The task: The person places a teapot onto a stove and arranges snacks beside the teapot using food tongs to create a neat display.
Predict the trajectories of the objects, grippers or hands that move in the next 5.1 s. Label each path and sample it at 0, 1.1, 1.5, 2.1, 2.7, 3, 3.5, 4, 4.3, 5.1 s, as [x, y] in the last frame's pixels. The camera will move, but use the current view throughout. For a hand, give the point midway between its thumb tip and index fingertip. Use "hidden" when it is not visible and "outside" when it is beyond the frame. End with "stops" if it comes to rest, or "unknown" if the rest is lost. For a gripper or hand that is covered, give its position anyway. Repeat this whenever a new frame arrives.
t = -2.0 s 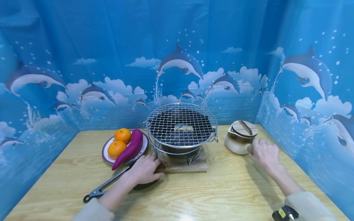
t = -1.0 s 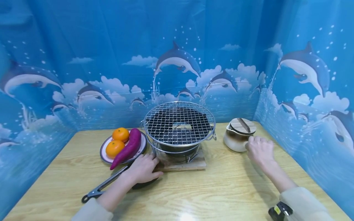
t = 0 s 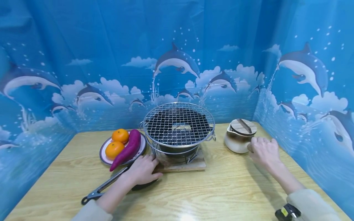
ceramic teapot with wooden lid and side handle: [240, 138] [240, 135] [240, 133] [240, 129] [240, 125] [240, 123] [238, 120] [238, 115] [238, 113] [234, 108]
right hand: [254, 148] [255, 146] [255, 144] [256, 141] [257, 136] [257, 134] [256, 131] [256, 127] [256, 125] [254, 120]

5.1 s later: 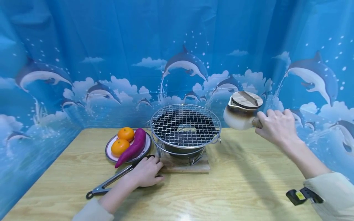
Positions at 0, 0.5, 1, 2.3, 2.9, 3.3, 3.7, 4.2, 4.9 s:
ceramic teapot with wooden lid and side handle: [242, 112] [239, 109] [237, 107] [227, 103] [219, 103] [215, 103] [211, 104] [206, 107] [204, 108]
right hand: [261, 124] [260, 122] [260, 119] [251, 112] [241, 112] [237, 113] [232, 113] [228, 114] [226, 115]

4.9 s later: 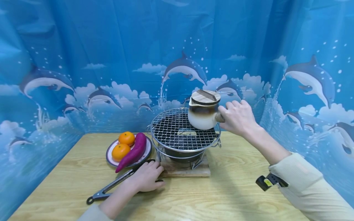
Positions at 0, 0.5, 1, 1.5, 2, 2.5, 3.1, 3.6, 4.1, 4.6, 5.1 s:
left hand: [162, 178] [162, 179] [162, 179] [162, 179] [162, 178] [161, 175] [149, 180] [138, 181] [132, 184] [133, 187] [135, 186]
right hand: [225, 118] [222, 118] [222, 118] [222, 117] [223, 120] [235, 127] [220, 156] [215, 165] [210, 173] [206, 175] [206, 175]

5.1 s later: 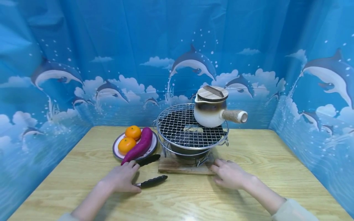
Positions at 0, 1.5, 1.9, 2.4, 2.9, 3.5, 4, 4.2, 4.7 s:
metal food tongs with black tips: [129, 177] [128, 177] [128, 176] [126, 173] [121, 169] [113, 162] [107, 159] [105, 159] [101, 159]
left hand: [139, 181] [138, 177] [137, 176] [133, 175] [130, 167] [123, 160] [116, 157] [113, 158] [110, 157]

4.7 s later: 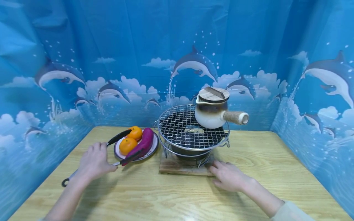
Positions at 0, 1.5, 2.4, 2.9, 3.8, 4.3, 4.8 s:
metal food tongs with black tips: [102, 158] [89, 161] [90, 161] [91, 162] [92, 159] [94, 158] [95, 158]
left hand: [111, 157] [98, 158] [98, 161] [99, 160] [101, 159] [102, 156] [104, 158]

